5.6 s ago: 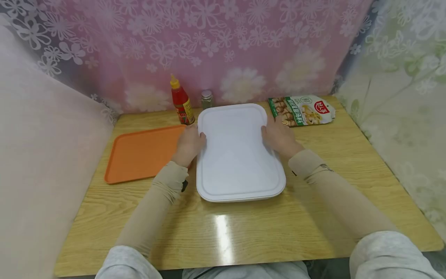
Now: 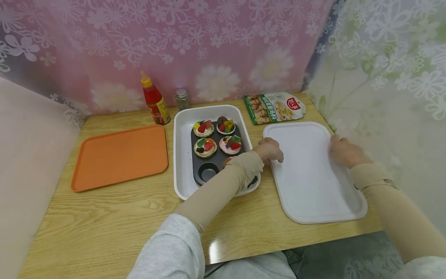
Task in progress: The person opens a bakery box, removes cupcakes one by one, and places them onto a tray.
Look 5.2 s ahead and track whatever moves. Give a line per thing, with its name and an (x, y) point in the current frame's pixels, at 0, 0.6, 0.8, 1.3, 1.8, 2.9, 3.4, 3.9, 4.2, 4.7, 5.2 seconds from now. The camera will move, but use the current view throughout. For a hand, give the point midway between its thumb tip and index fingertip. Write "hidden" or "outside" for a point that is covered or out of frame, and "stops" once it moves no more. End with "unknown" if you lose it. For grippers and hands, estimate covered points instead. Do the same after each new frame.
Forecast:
cream cupcake with red and yellow fruit: (203, 128) (203, 128) (203, 128) (203, 128) (203, 128) (204, 128) (204, 129) (204, 128) (205, 128) (203, 123) (190, 112)
left hand: (280, 151) (287, 152) (289, 155) (268, 127) (222, 111) (212, 126) (212, 132) (210, 132) (211, 133) (209, 128) (198, 114)
right hand: (339, 140) (339, 142) (339, 144) (315, 130) (279, 116) (242, 119) stops

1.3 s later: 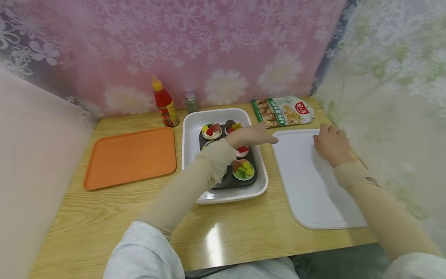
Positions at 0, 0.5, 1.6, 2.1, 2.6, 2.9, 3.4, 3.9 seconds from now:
cream cupcake with red and yellow fruit: (212, 132) (212, 132) (213, 131) (213, 131) (212, 131) (213, 131) (211, 126) (199, 115)
left hand: (277, 131) (231, 114) (220, 129) (220, 135) (218, 135) (219, 136) (217, 131) (207, 117)
right hand: (324, 134) (287, 119) (250, 122) stops

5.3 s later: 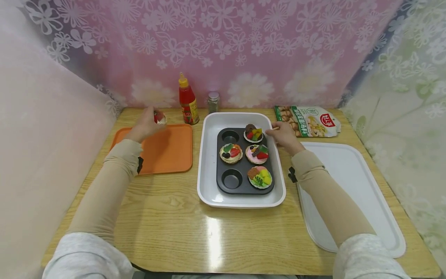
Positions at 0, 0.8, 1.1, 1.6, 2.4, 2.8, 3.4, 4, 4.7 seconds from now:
cream cupcake with red and yellow fruit: (159, 119) (144, 126) (142, 127) (142, 129) stops
left hand: (169, 120) (153, 128) (150, 129) (149, 125) (203, 113) (229, 127) (243, 148) (242, 156) (241, 156)

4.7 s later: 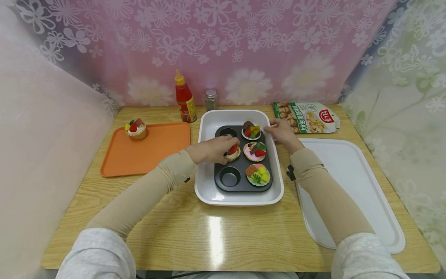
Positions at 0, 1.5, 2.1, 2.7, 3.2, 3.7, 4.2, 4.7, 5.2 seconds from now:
cream cupcake with berries and green leaf: (232, 151) (209, 126) (172, 121) (158, 123) stops
left hand: (239, 154) (217, 127) (182, 120) (169, 121) (169, 124) (170, 123) (182, 114) (225, 114) (248, 118)

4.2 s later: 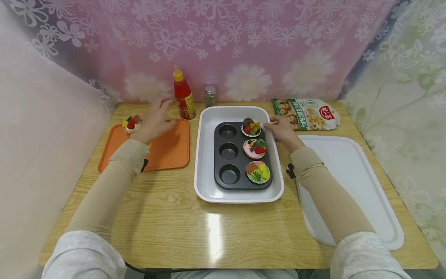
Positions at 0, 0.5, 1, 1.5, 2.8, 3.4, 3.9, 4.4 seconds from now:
chocolate cupcake with fruit topping: (251, 128) (251, 128) (251, 128) (252, 127) (253, 128) (253, 127) (255, 122) (246, 113)
left hand: (180, 111) (224, 111) (248, 115) (259, 122) (261, 130) (261, 129) (264, 123) (257, 114)

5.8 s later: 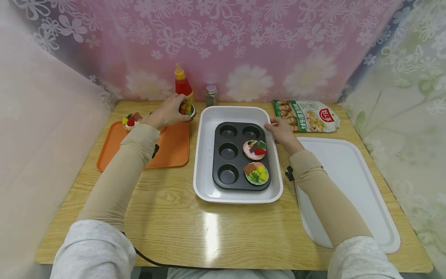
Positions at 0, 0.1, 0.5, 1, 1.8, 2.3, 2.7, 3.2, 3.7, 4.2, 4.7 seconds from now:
chocolate cupcake with fruit topping: (187, 110) (186, 111) (180, 114) (180, 118) stops
left hand: (194, 109) (193, 111) (189, 115) (188, 117) (192, 93) (239, 101) (262, 130) (263, 147) stops

